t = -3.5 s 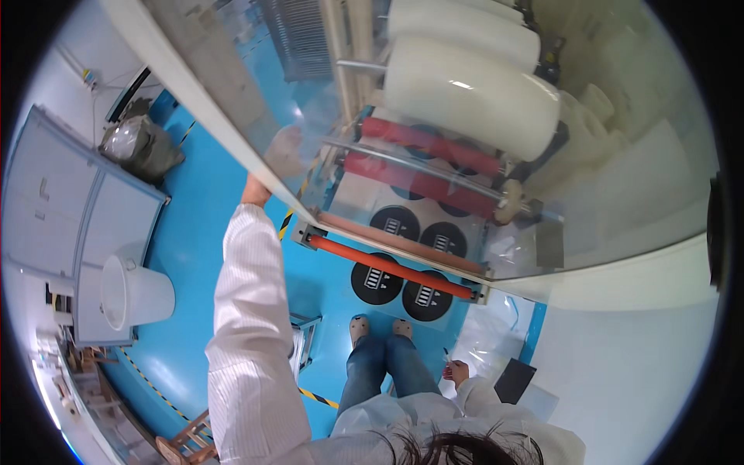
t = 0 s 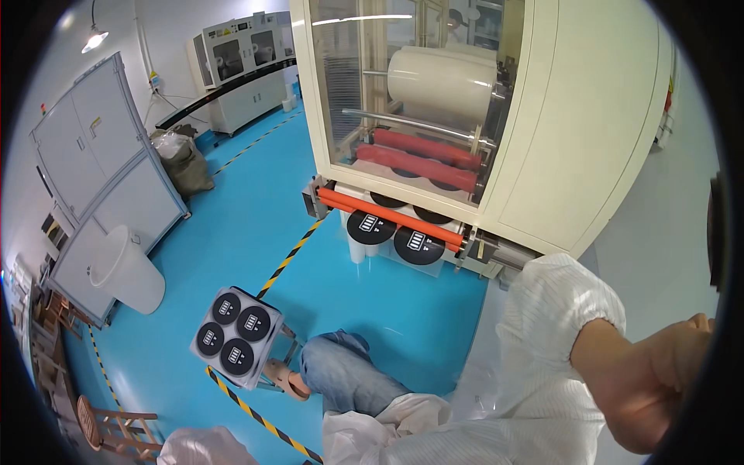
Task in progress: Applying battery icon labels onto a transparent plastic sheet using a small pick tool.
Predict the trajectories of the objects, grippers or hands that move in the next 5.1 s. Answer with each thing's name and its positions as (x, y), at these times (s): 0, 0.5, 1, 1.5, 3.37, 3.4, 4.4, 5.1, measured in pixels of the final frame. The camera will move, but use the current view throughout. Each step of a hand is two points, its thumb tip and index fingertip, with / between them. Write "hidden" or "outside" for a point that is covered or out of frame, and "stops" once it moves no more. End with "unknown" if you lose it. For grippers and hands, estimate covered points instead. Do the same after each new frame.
small white-handled knife: hidden hidden hidden (445, 307) (347, 241) (345, 242) (473, 302) (446, 276)
clear sheet with four black battery labels: (402, 223) (402, 223) (402, 223) (402, 223) (363, 312) (362, 313) (314, 328) (241, 321)

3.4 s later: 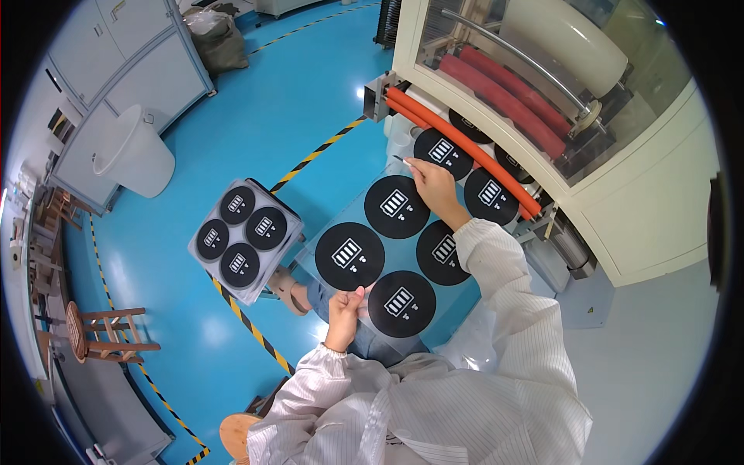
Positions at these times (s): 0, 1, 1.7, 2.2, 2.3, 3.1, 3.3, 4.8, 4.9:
small white-handled knife: (403, 162) (515, 280) (498, 239) (504, 229) (502, 203) (380, 205) (415, 209) (391, 158) (385, 160)
clear sheet with four black battery labels: (398, 252) (333, 249) (247, 218) (255, 210) stops
clear sheet with four black battery labels: (479, 159) (479, 159) (479, 159) (473, 179) (470, 185) (477, 209) (465, 217) (460, 226) (460, 222)
transparent plastic film: hidden hidden hidden hidden hidden (426, 204) (420, 220) (432, 214) (430, 211)
left hand: (362, 287)/(364, 302) (310, 277)/(310, 289) (233, 240)/(207, 247) (411, 208)/(415, 199) (412, 209)/(410, 201) (361, 232)/(374, 225) (351, 234)/(363, 230) (340, 270)/(350, 276) (340, 269)/(350, 274)
right hand: (414, 168)/(409, 161) (521, 278)/(516, 281) (504, 242)/(498, 245) (510, 235)/(502, 235) (508, 223)/(497, 221) (372, 217)/(373, 218) (411, 220)/(410, 222) (406, 173)/(397, 168) (396, 173)/(391, 170)

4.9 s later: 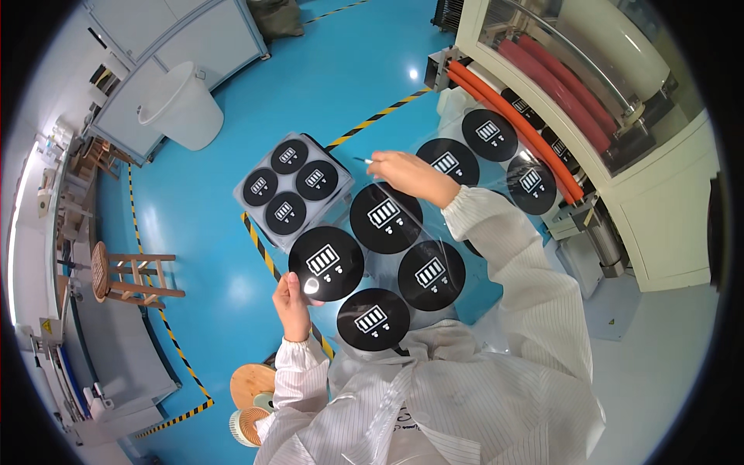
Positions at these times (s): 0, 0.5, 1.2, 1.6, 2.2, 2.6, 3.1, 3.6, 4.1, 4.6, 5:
small white-handled knife: (366, 160) (553, 194) (530, 195) (510, 213) (498, 232) (618, 266) (663, 256) (624, 293) (574, 208) (474, 145) (479, 155)
clear sheet with four black battery labels: (379, 267) (378, 269) (380, 260) (467, 233) (473, 258) (430, 275) (382, 285) (521, 220) (508, 226) (489, 216) (496, 213)
transparent plastic film: (418, 227) (490, 206) (465, 231) (450, 242) (445, 263) (519, 289) (556, 241) (518, 282) (473, 273) (467, 277) (461, 275)
left hand: (290, 274)/(305, 280) (293, 273)/(307, 275) (298, 268)/(314, 255) (352, 231)/(368, 218) (369, 251)/(375, 246) (347, 281)/(355, 275) (324, 297)/(331, 289) (400, 221)/(413, 220) (385, 241)/(403, 238) (390, 245)/(391, 257) (389, 243)/(392, 251)
right hand: (378, 177)/(373, 172) (541, 203)/(536, 203) (531, 207)/(524, 207) (508, 228)/(501, 229) (494, 249)/(488, 251) (617, 273)/(614, 273) (666, 266)/(664, 258) (625, 301)/(623, 295) (577, 220)/(579, 199) (481, 154)/(477, 146) (487, 162)/(484, 162)

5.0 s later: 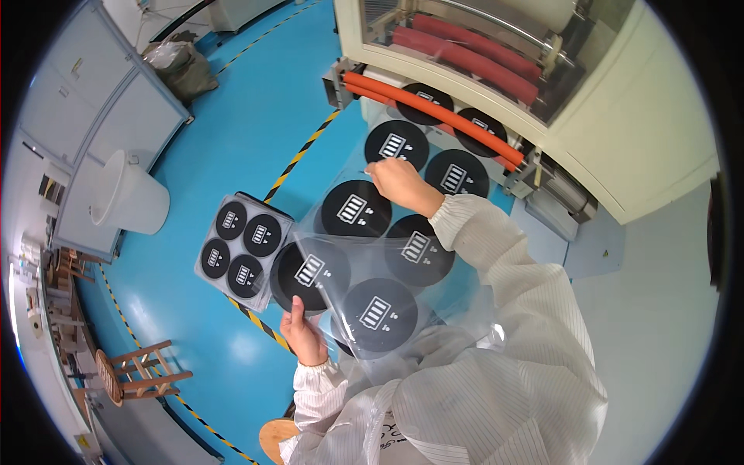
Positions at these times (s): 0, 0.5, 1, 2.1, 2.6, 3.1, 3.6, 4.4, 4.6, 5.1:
small white-handled knife: (367, 172) (454, 236) (558, 276) hidden hidden (484, 252) (502, 289) (373, 216) (366, 218) hidden
clear sheet with four black battery labels: (365, 263) (362, 287) (412, 322) (549, 340) (554, 360) (551, 329) stops
transparent plastic film: (389, 296) (400, 303) (506, 290) (527, 192) stops
stack of clear sheets with black battery labels: (439, 139) (439, 139) (439, 139) (439, 139) (439, 139) (429, 254) (404, 275) (375, 307) (370, 304) (367, 298)
left hand: (294, 300)/(299, 307) (301, 346)/(310, 343) (317, 318)/(325, 314) (474, 273)/(468, 276) (411, 267)/(413, 259) (385, 322)/(392, 309) (361, 318)/(378, 305) (349, 344)/(347, 344) (345, 343)/(342, 339) (335, 344)/(329, 338)
right hand: (377, 177)/(377, 177) (452, 288)/(439, 247) (537, 287)/(537, 287) (574, 361)/(571, 359) (557, 327)/(559, 325) (475, 254)/(473, 264) (500, 277)/(489, 276) (383, 222)/(374, 213) (374, 223)/(368, 216) (402, 239)/(397, 236)

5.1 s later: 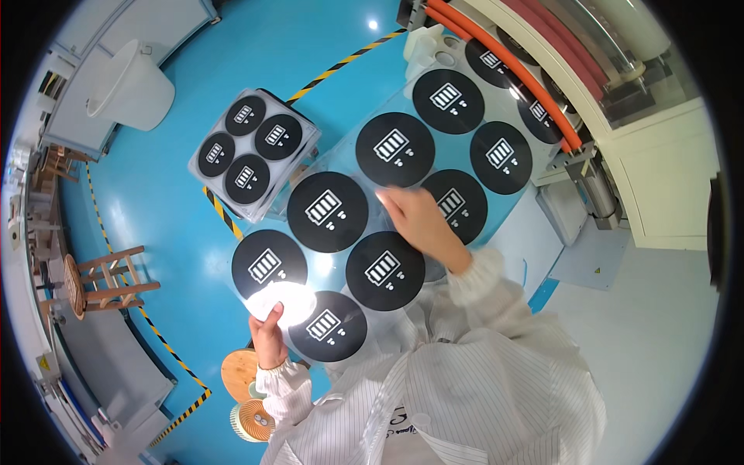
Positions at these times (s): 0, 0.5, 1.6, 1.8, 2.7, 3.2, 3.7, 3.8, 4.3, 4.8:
small white-handled knife: hidden hidden (446, 114) (419, 100) (512, 213) (524, 174) (518, 114) (496, 84) (443, 56) (537, 170)
stack of clear sheets with black battery labels: (327, 269) (305, 269) (413, 189) (410, 187) (395, 189) (424, 167) (462, 125) (462, 126) (459, 120) (455, 127)
left hand: (279, 305)/(274, 295) (248, 304)/(258, 293) (367, 240)/(358, 224) (366, 242)/(355, 226) (339, 241)/(330, 227) (350, 210)/(358, 198) (423, 172)/(409, 158) (422, 176)/(406, 161) (420, 175)/(401, 157) (410, 178)/(391, 161)
right hand: (392, 204)/(386, 197) (479, 240)/(473, 238) (459, 130)/(452, 113) (430, 114)/(425, 100) (518, 209)/(513, 212) (537, 183)/(525, 187) (525, 123)/(519, 115) (506, 96)/(501, 84) (454, 64)/(446, 59) (546, 166)/(544, 169)

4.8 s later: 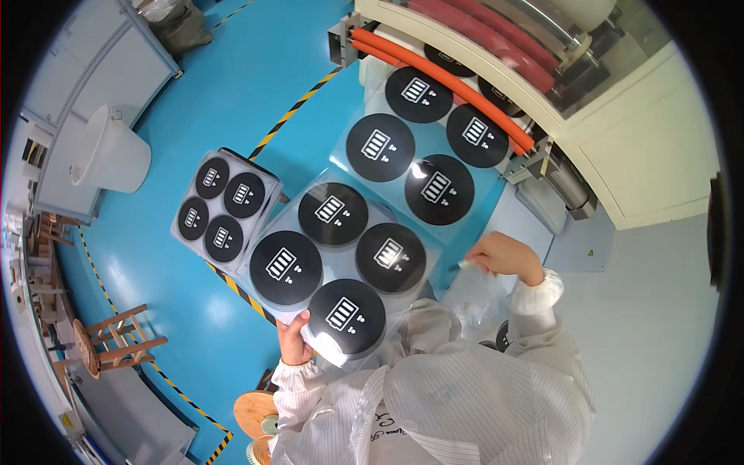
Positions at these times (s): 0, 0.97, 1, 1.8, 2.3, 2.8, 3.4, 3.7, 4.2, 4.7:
small white-handled knife: (464, 264) (498, 185) (494, 162) (378, 90) (530, 196) (543, 277) (555, 209) (525, 108) (429, 45) (415, 50)
stack of clear sheets with black battery labels: (339, 263) (409, 179) (406, 179) (394, 183) (387, 197) (403, 178) (450, 125) (450, 128) (437, 139) (437, 138)
left hand: (307, 314)/(296, 292) (358, 242)/(349, 224) (361, 240)/(350, 222) (360, 239)/(348, 219) (349, 247)/(338, 229) (370, 215)/(380, 206) (410, 179)/(403, 165) (414, 185)/(402, 166) (407, 193)/(391, 174) (405, 195)/(385, 174)
right hand: (474, 259)/(474, 259) (509, 198)/(499, 196) (503, 177)/(495, 170) (396, 99)/(384, 91) (545, 196)/(530, 189) (566, 287)/(553, 279) (575, 223)/(563, 215) (538, 124)/(529, 110) (442, 55)/(432, 47) (433, 61)/(420, 52)

